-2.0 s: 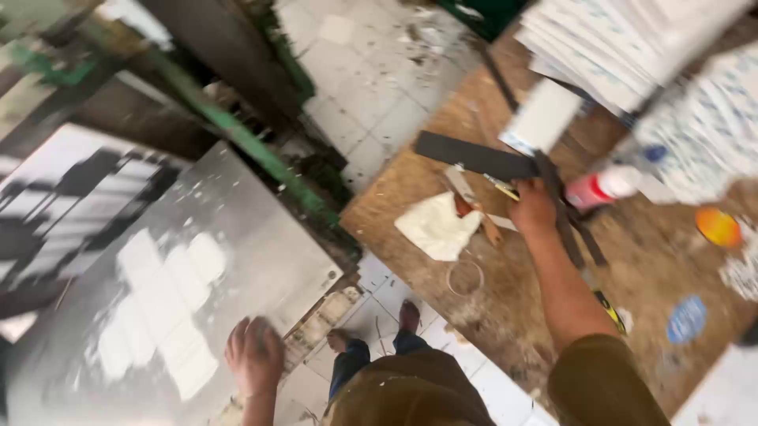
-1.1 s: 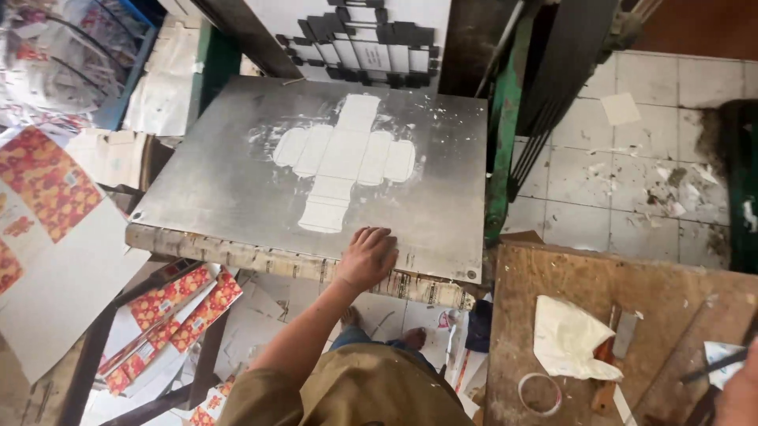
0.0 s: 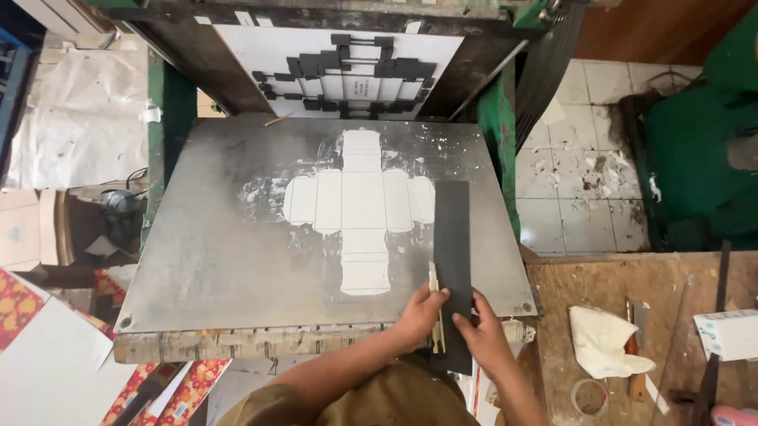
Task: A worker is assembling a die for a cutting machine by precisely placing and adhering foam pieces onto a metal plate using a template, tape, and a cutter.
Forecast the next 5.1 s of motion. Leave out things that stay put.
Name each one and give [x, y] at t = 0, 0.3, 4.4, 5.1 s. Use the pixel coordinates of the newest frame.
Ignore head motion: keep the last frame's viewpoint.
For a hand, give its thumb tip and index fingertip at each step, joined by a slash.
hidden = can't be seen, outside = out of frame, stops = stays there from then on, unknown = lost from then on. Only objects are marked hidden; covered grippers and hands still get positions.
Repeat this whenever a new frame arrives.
black foam strip: [452, 275] [583, 195] hidden [137, 320]
slim yellow utility cutter: [436, 310] [375, 305] hidden [194, 365]
left hand: [444, 289]/[453, 286] [377, 275]/[392, 264] unknown
right hand: [458, 311]/[465, 286] [544, 255]/[546, 237] outside unknown

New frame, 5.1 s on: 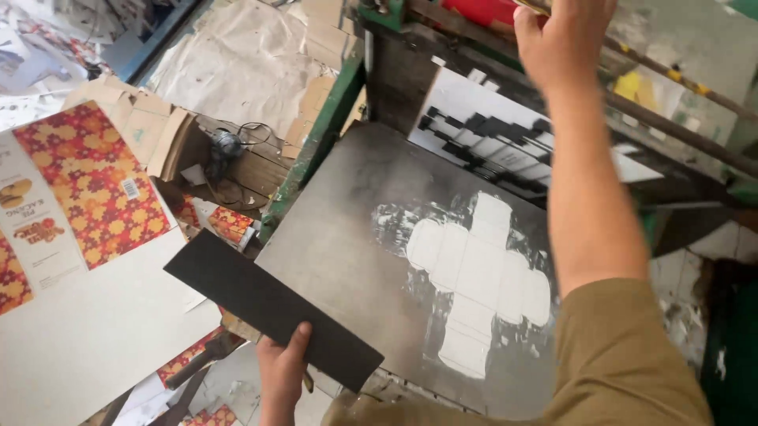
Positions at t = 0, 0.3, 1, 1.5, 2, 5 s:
black foam strip: [274, 310] [346, 282] [500, 317] [497, 340] [594, 374] hidden
slim yellow utility cutter: [307, 379] [366, 361] [429, 380] outside outside hidden
left hand: [305, 322]/[306, 319] [369, 300]/[368, 306] [427, 336]/[433, 331] [416, 407]/[433, 403] [500, 422]/outside outside

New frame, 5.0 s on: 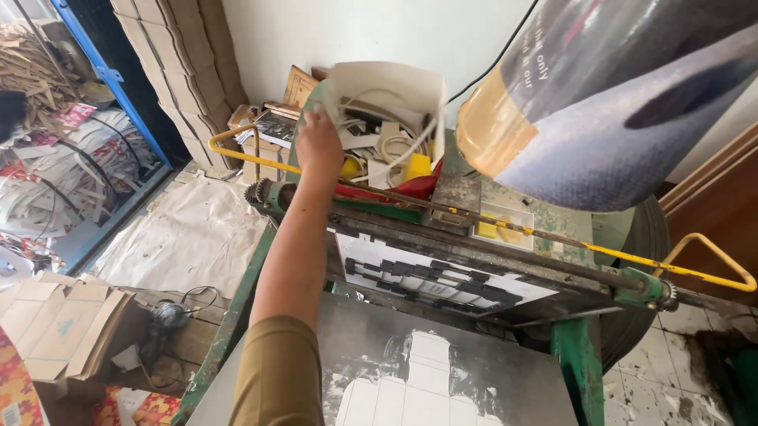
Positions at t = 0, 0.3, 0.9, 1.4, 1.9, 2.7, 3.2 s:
white double-sided tape roll: hidden hidden hidden [519, 331] outside outside outside
left hand: [326, 133]/[329, 127] [339, 159]/[340, 163] [344, 150]/[341, 117] [516, 315]/[512, 293] outside outside outside

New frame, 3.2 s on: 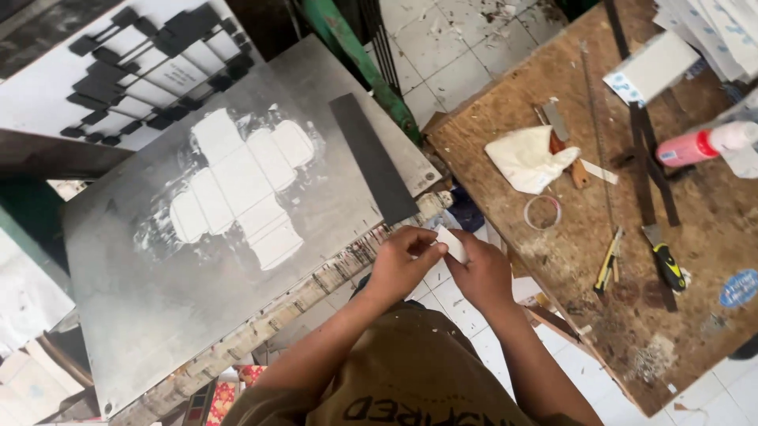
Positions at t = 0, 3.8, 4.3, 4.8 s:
black foam strip: [373, 159] [328, 41] [393, 186] [389, 170]
white double-sided tape roll: [450, 244] hidden [590, 210] [457, 169]
left hand: [444, 248]/[435, 237] [304, 11]/[341, 27] [380, 198]/[387, 185] [378, 176]/[380, 168]

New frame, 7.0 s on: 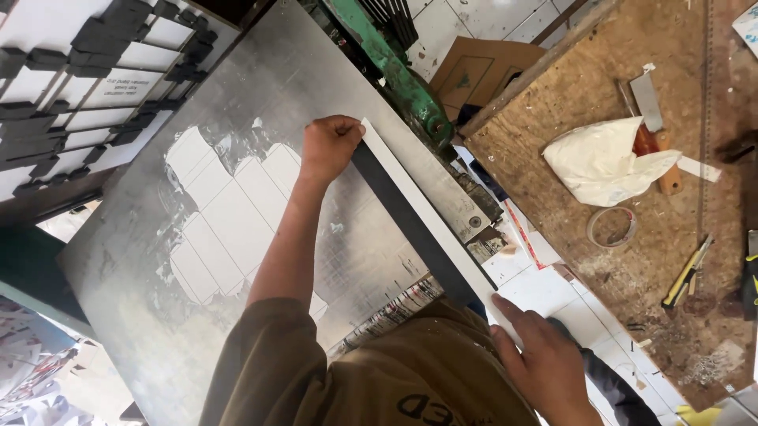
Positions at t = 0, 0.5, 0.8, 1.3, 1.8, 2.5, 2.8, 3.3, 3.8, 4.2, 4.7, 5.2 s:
left hand: [359, 128]/[362, 130] [359, 129]/[361, 132] [357, 131]/[359, 129] [359, 127]/[360, 128] [360, 128]/[361, 127] [356, 128]/[355, 128] [358, 130]/[360, 134] [359, 131]/[361, 136] [358, 133]/[361, 136] [359, 131]/[358, 133] [370, 121]/[353, 130] [422, 180]/[391, 144]

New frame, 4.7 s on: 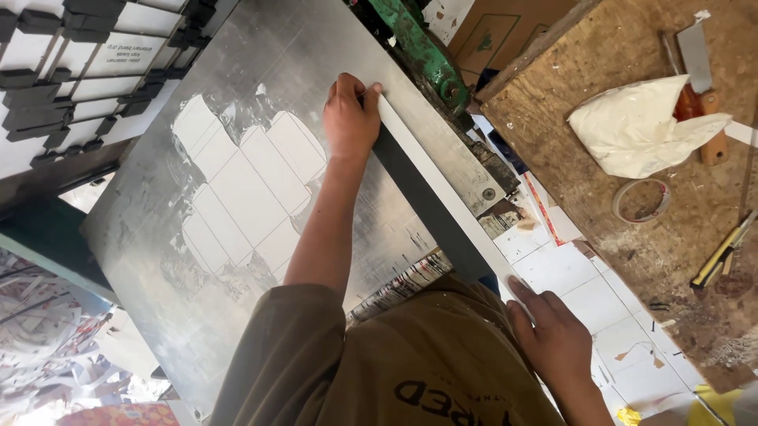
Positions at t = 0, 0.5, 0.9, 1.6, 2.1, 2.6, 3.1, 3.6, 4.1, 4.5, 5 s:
black foam strip: [424, 194] [424, 194] [424, 194] [427, 140] [424, 147] [418, 134] [409, 132] [397, 122] [413, 109] [415, 104] [393, 136]
slim yellow utility cutter: [722, 251] [722, 251] [722, 251] [722, 251] outside outside [571, 229] [462, 234] [468, 230] [539, 230] [657, 240]
white double-sided tape roll: [519, 295] [520, 297] [518, 290] [489, 273] [473, 273] [447, 253] [441, 269] [424, 251] [426, 207] [423, 200] [605, 210]
left hand: [377, 85]/[359, 95] [432, 148]/[400, 109] [389, 82]/[350, 53] [468, 265]/[498, 236] [457, 258]/[481, 244] [439, 237]/[450, 224] [434, 244]/[441, 237] [432, 230]/[435, 219] [422, 191]/[430, 185] [421, 202]/[424, 191] [464, 259]/[448, 207]
right hand: [514, 306]/[514, 280] [517, 306]/[518, 281] [513, 303]/[514, 273] [498, 277]/[498, 246] [715, 246]/[749, 249] outside [578, 227]/[576, 246] [486, 227]/[466, 216] [487, 227]/[464, 213] [528, 242]/[527, 220] [608, 239]/[638, 217]

